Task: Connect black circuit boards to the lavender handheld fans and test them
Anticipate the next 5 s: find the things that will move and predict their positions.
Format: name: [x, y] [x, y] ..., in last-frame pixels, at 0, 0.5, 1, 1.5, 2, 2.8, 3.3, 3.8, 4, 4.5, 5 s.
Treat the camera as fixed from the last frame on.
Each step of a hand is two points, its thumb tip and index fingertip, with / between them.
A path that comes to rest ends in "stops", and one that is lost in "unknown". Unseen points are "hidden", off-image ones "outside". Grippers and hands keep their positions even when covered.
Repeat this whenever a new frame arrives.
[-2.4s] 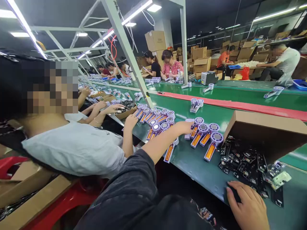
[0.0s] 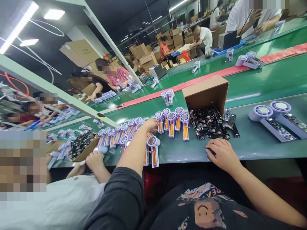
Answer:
lavender handheld fan with orange battery: [154, 150] [153, 149] [167, 150] [193, 149] [190, 147] [187, 147] [187, 147] [185, 147] [185, 146] [184, 147] [187, 152]
narrow black circuit board: hidden hidden hidden hidden hidden [174, 158] [175, 160] [183, 160] [182, 159] [178, 156] [176, 155]
left hand: [163, 122]/[161, 122] [140, 150]/[152, 145] [165, 150]/[174, 146] [189, 154]/[193, 141] [181, 154]/[182, 143] [172, 153]/[173, 156] [181, 160]/[181, 156] [189, 161]/[189, 154] [187, 159]/[188, 154] [186, 154]/[184, 158] [185, 153]/[184, 159]
right hand: [208, 148]/[207, 149] [207, 149]/[206, 148] [207, 149]/[205, 149] [210, 146]/[206, 146] [205, 130]/[201, 130] [192, 153]/[189, 150] [190, 150]/[188, 152] [190, 149]/[188, 152] [188, 150]/[189, 151] [186, 152]/[188, 154] [186, 154]/[185, 155]

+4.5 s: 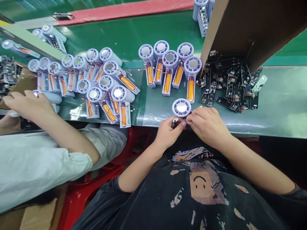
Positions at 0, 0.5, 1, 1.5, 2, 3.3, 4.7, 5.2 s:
lavender handheld fan with orange battery: [184, 112] [188, 120] [189, 121] [189, 120] [188, 119] [188, 119] [186, 116] [186, 115]
narrow black circuit board: [175, 123] [175, 124] [174, 127] [174, 127] [173, 127] [177, 129] [171, 129] [178, 127]
left hand: [187, 123]/[183, 127] [190, 124]/[185, 129] [191, 129]/[187, 128] [186, 130]/[183, 131] [184, 131]/[182, 131] [188, 133]/[184, 135] [176, 127]/[174, 122] [181, 128]/[180, 123]
right hand: [188, 120]/[189, 123] [190, 124]/[187, 124] [189, 124]/[188, 125] [187, 127]/[188, 128] [187, 127]/[187, 128] [189, 127]/[187, 123] [187, 122]/[186, 125] [186, 123]/[186, 126]

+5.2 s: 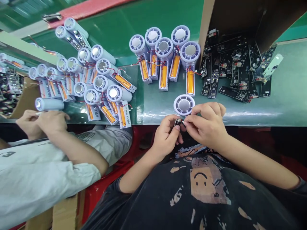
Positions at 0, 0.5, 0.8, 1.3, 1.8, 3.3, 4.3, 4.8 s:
lavender handheld fan with orange battery: [186, 111] [187, 110] [187, 111] [189, 115] [191, 117] [190, 111] [191, 114] [191, 115]
left hand: [181, 125]/[180, 119] [180, 125]/[181, 120] [181, 126]/[183, 120] [182, 128]/[184, 123] [182, 126]/[181, 120] [182, 124]/[183, 124] [183, 124]/[184, 119] [184, 124]/[186, 119]
right hand: [187, 119]/[187, 122] [187, 118]/[188, 122] [186, 117]/[188, 122] [186, 118]/[186, 122] [202, 119]/[200, 119] [186, 123]/[182, 122] [190, 118]/[192, 126] [192, 118]/[192, 125]

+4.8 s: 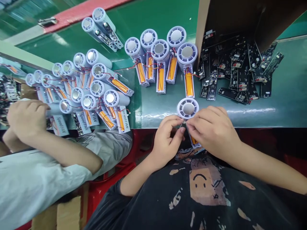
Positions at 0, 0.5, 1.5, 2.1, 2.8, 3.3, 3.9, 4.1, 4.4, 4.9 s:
narrow black circuit board: [182, 127] [182, 125] [182, 126] [183, 125] [180, 123] [177, 124] [175, 126] [178, 126] stops
left hand: [183, 129]/[185, 123] [182, 126]/[182, 121] [185, 126]/[181, 120] [186, 127]/[184, 122] [182, 125]/[180, 118] [179, 127]/[175, 121] [175, 128]/[179, 125] [180, 131]/[185, 126] [183, 130]/[185, 130] [181, 129]/[178, 118]
right hand: [190, 122]/[191, 129] [192, 122]/[191, 125] [192, 122]/[191, 125] [190, 121]/[189, 125] [194, 128]/[191, 120] [194, 120]/[193, 121] [194, 121]/[193, 122] [189, 125]/[188, 127] [187, 127]/[189, 130] [188, 124]/[189, 128]

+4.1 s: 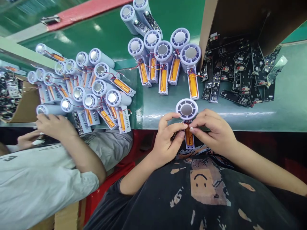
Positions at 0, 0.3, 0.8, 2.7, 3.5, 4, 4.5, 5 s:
narrow black circuit board: [180, 128] [181, 125] [181, 128] [193, 136] [202, 137] [196, 140] [196, 141] [194, 132]
left hand: [182, 133]/[187, 128] [185, 132]/[187, 133] [183, 131]/[181, 120] [190, 176]/[184, 126] [190, 130]/[197, 123] [194, 129]/[192, 130] [190, 133]/[186, 127] [183, 127]/[185, 127]
right hand: [191, 128]/[190, 130] [189, 129]/[191, 132] [190, 126]/[191, 130] [187, 145]/[190, 147] [193, 145]/[194, 145] [192, 147]/[194, 149] [193, 142]/[194, 148] [193, 135]/[195, 142]

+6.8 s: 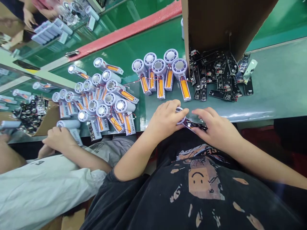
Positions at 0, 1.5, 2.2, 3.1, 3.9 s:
lavender handheld fan with orange battery: [187, 121] [190, 121] [193, 122] stops
narrow black circuit board: [196, 125] [197, 121] [202, 122] stops
left hand: [184, 121]/[187, 111] [186, 122]/[191, 118] [186, 120]/[189, 118] [185, 127]/[187, 126] [186, 126]/[188, 123]
right hand: [193, 127]/[191, 114] [201, 124]/[198, 119] [202, 123]/[199, 118] [202, 121]/[200, 116] [203, 121]/[200, 117]

